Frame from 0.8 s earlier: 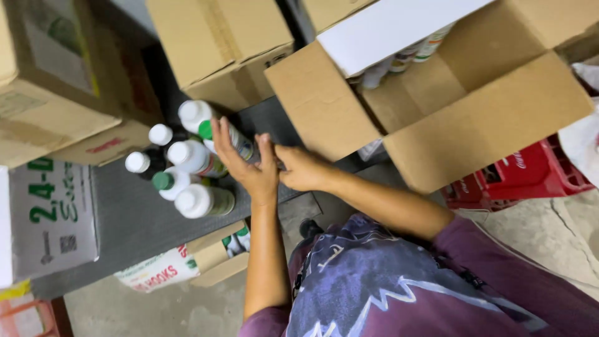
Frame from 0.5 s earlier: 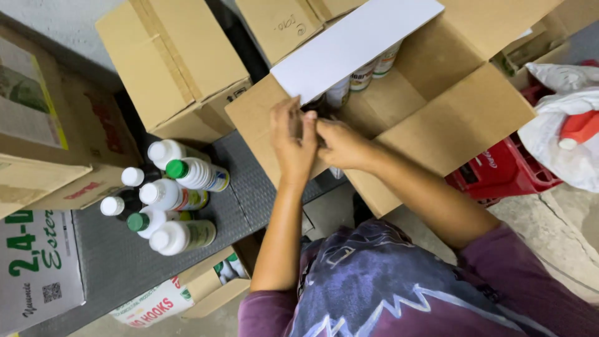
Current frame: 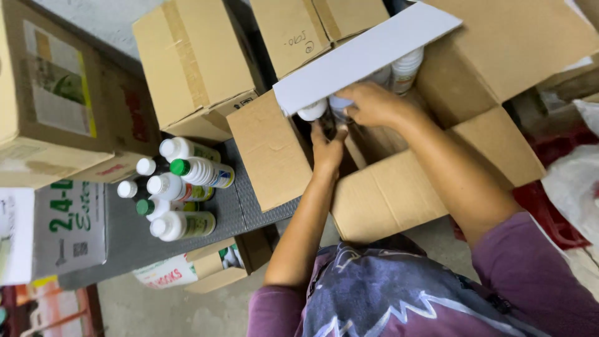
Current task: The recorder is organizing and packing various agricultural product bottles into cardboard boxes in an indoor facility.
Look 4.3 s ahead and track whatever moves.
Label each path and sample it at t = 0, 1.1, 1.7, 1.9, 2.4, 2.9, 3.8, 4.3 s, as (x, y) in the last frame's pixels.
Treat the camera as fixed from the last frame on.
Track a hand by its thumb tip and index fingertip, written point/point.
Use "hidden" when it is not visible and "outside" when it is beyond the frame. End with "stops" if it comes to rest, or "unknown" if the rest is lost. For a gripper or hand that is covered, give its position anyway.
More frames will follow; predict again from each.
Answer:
white bottle with black and green Salvador label: (318, 117) (308, 111) (284, 125) (269, 162) (234, 242) (202, 286) (116, 299) (155, 253)
left hand: (345, 126)/(317, 118) (324, 112)/(295, 95) (251, 114)/(241, 99) (218, 135)/(226, 119) (179, 221)/(192, 201) (143, 283)/(153, 265) (144, 288)/(86, 302) (174, 250)/(138, 249)
right hand: (348, 113)/(335, 92) (318, 101)/(308, 52) (331, 107)/(299, 99) (322, 175)/(294, 153) (269, 254)/(257, 231) (234, 287)/(225, 271) (145, 272)/(131, 250) (146, 259)/(132, 239)

